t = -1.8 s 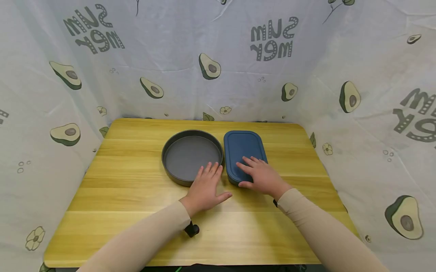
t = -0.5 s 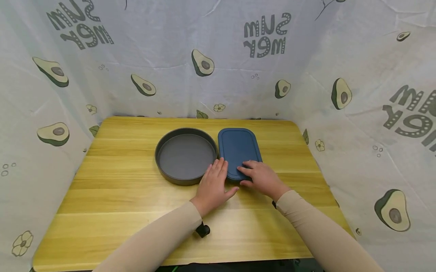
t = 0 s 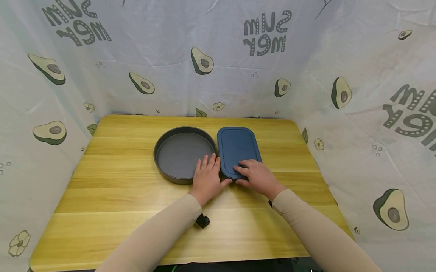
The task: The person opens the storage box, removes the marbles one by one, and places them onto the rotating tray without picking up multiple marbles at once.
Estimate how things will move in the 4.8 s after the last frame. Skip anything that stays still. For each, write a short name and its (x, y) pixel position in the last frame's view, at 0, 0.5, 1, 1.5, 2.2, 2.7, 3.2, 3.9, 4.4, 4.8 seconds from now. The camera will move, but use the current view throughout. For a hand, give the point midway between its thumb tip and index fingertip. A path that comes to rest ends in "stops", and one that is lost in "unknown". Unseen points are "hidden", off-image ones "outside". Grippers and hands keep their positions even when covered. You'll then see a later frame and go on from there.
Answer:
blue storage box lid: (238, 152) (238, 152) (238, 152) (238, 152) (239, 152) (240, 152) (240, 152) (240, 149) (242, 146) (245, 141)
right hand: (243, 176) (242, 177) (241, 177) (241, 177) (241, 176) (242, 176) (243, 176) (243, 174) (247, 168) (255, 162)

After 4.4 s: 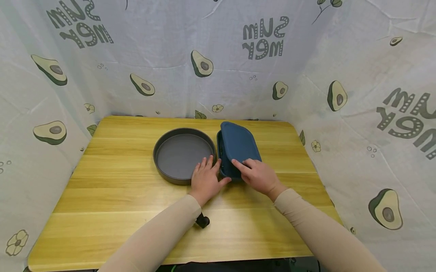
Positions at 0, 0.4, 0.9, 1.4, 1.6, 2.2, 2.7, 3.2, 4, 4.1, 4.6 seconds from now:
blue storage box lid: (240, 147) (243, 142) (255, 139) (265, 144) (266, 144) (269, 143) (268, 144) (267, 145) (268, 149) stops
right hand: (245, 169) (253, 162) (268, 153) (278, 149) (281, 149) (291, 150) (292, 155) (291, 158) (293, 164) stops

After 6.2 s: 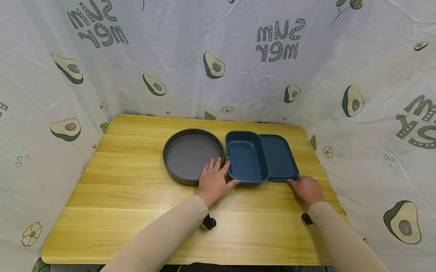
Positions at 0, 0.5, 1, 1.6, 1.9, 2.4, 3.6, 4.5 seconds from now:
right hand: (304, 181) (307, 181) (301, 176) (292, 169) (289, 166) (275, 159) (245, 155) (238, 159)

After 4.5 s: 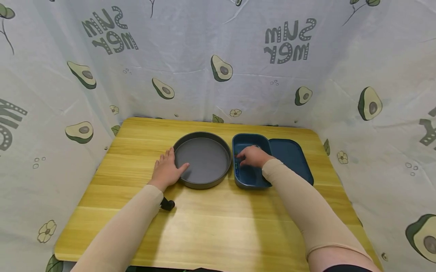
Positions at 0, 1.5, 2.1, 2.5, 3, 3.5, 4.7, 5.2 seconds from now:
green glass marble: hidden hidden (241, 155) (235, 153) (222, 157) (216, 161) (200, 168) (200, 168)
right hand: (246, 163) (247, 164) (248, 155) (242, 154) (227, 157) (220, 162) (227, 158) (242, 159)

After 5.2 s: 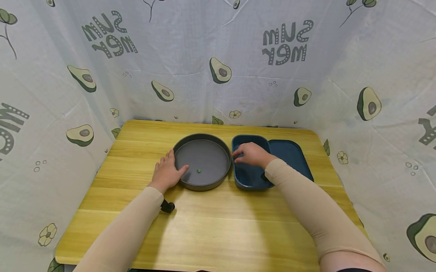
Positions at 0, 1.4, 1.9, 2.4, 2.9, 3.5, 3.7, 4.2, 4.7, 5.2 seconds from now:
blue glass marble: hidden hidden (241, 175) (242, 173) (241, 165) (241, 159) (238, 158) (225, 157) (217, 158) (214, 160)
right hand: (241, 161) (249, 181) (249, 181) (248, 176) (247, 167) (244, 160) (241, 160) (229, 160) (221, 161) (218, 162)

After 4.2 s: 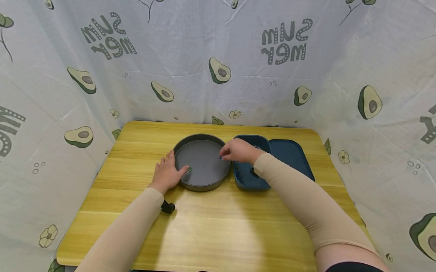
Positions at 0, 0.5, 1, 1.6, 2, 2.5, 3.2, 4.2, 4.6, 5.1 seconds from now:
blue glass marble: (221, 158) (213, 160) (210, 161) (209, 161) (197, 171) stops
right hand: (229, 160) (221, 161) (218, 163) (217, 164) (217, 162) (230, 153) (243, 150) (245, 154) stops

